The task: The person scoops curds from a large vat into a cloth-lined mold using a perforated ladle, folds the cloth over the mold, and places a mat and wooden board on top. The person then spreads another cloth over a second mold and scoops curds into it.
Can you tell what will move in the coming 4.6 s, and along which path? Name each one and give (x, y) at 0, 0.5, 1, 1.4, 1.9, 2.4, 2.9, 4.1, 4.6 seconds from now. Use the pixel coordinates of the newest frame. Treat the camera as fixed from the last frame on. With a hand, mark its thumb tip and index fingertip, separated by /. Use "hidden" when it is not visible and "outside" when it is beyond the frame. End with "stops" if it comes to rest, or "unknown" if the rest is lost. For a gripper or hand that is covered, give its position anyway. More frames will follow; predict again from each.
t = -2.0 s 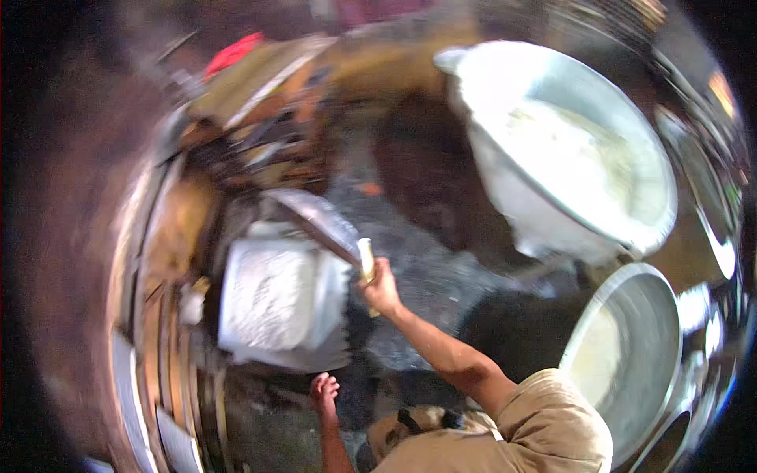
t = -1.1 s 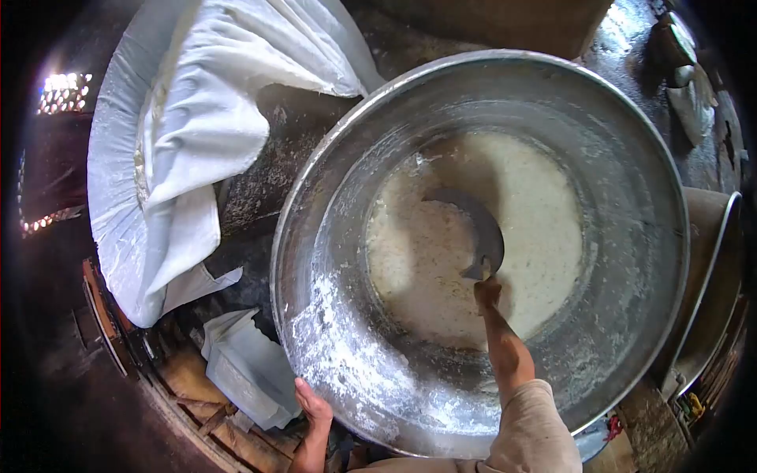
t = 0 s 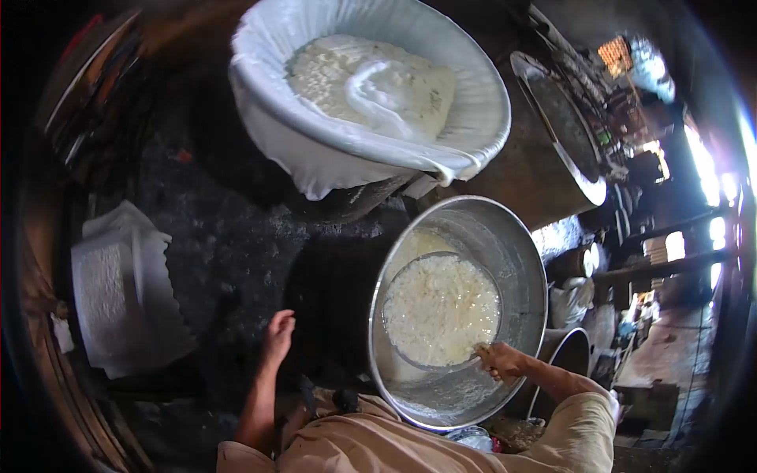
metal ladle with wooden handle: (441, 310) (293, 359) (148, 372) (145, 354) (157, 235) (480, 314) (436, 317) (405, 304) (188, 326)
left hand: (292, 320)/(293, 314) (223, 461)/(223, 455) outside outside (223, 415)/(221, 409) (377, 288)/(371, 291) (324, 309)/(306, 304) (247, 398)/(246, 393) (252, 467)/(257, 462)
right hand: (483, 360)/(482, 363) (353, 414)/(353, 408) (185, 398)/(184, 393) (177, 381)/(178, 375) (243, 303)/(250, 284) (463, 354)/(464, 357) (418, 349)/(419, 351) (457, 355)/(459, 354) (231, 365)/(230, 358)

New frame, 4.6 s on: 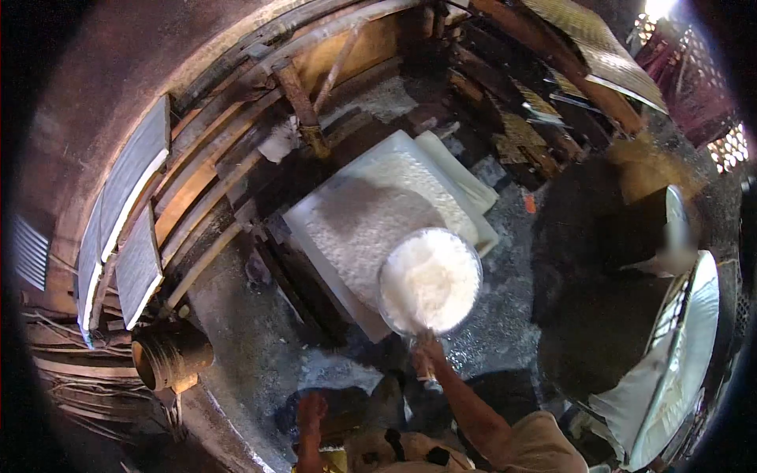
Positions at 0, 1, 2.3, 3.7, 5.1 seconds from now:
metal ladle with wooden handle: (429, 281) (581, 206) (495, 394) (388, 256) (526, 470)
left hand: (313, 399)/(319, 398) (371, 292)/(370, 290) (521, 157)/(519, 143) (270, 403)/(279, 403) (565, 421)/(556, 419)
right hand: (420, 344)/(421, 336) (560, 292)/(570, 290) (467, 370)/(466, 372) (385, 323)/(385, 315) (502, 470)/(498, 467)

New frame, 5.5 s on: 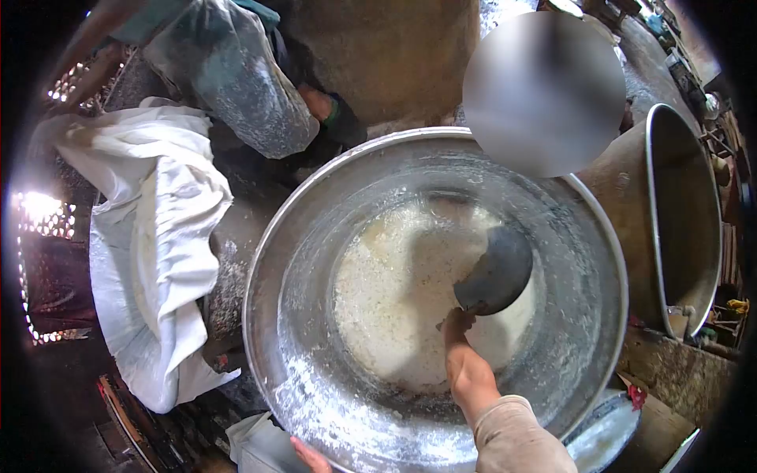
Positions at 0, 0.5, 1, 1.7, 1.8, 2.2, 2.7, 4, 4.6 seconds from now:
metal ladle with wooden handle: (492, 272) (436, 251) (412, 298) outside outside outside (309, 471) (451, 252) (408, 289)
left hand: (295, 440)/(297, 430) (312, 451)/(311, 445) (338, 413)/(338, 402) outside outside outside outside (309, 453)/(315, 447) (332, 432)/(339, 425)
right hand: (461, 312)/(468, 318) (442, 307)/(442, 301) (487, 343)/(488, 336) outside outside outside (333, 472)/(333, 469) (467, 303)/(476, 299) (445, 345)/(447, 341)

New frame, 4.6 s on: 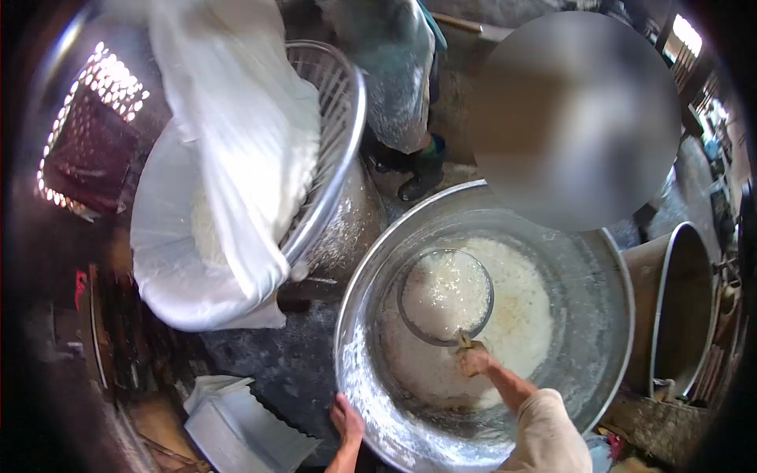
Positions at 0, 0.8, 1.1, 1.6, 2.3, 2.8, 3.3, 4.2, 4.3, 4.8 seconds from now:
metal ladle with wooden handle: (446, 297) (326, 430) (277, 453) (253, 461) (176, 431) (475, 307) (435, 360) (472, 343) (471, 342) (323, 401)
left hand: (341, 398)/(344, 395) outside outside outside outside (323, 376)/(332, 372) (292, 407)/(295, 403) (324, 399)/(327, 390) (315, 426)/(317, 418) outside
right hand: (460, 353)/(462, 351) (381, 459)/(381, 458) outside/(316, 468) outside (228, 443)/(224, 428) (506, 349)/(512, 344) (468, 384)/(473, 376) (533, 380)/(527, 369) (534, 383)/(532, 372) (370, 429)/(374, 424)

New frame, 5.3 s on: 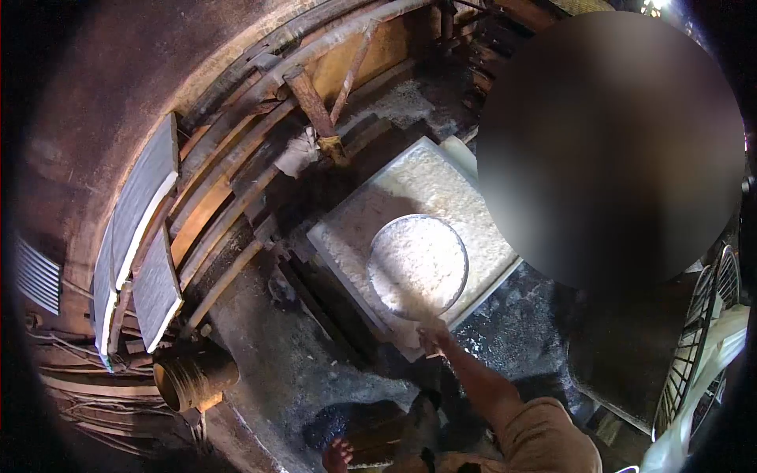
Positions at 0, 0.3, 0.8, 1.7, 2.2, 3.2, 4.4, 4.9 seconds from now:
metal ladle with wooden handle: (418, 267) (420, 259) (485, 232) outside (479, 452) outside (366, 252) (397, 254)
left hand: (330, 441)/(342, 437) (345, 436)/(353, 433) (358, 394)/(361, 392) (596, 436)/(583, 426) unknown
right hand: (425, 322)/(422, 323) (424, 309)/(423, 316) (480, 277)/(492, 281) outside outside outside (360, 307)/(363, 313) (399, 292)/(397, 298)

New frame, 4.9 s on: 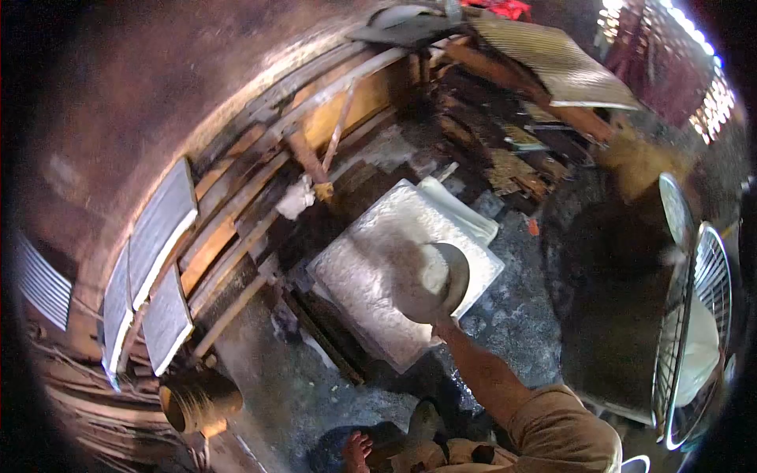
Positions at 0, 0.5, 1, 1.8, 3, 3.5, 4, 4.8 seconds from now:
metal ladle with wooden handle: (431, 281) (640, 298) (551, 454) (540, 472) (531, 377) (426, 303) (424, 295) (477, 278)
left hand: (350, 436)/(357, 434) (496, 378)/(492, 371) (617, 403)/(608, 399) (617, 399)/(606, 384) (386, 416)/(386, 409) (347, 442)/(353, 439) (362, 430)/(366, 427) (392, 410)/(393, 403)
right hand: (434, 312)/(432, 317) (618, 365)/(626, 356) (550, 435)/(549, 435) (531, 461)/(529, 461) (516, 434)/(516, 425) (450, 347)/(447, 337) (451, 334)/(452, 333) (483, 314)/(500, 306)

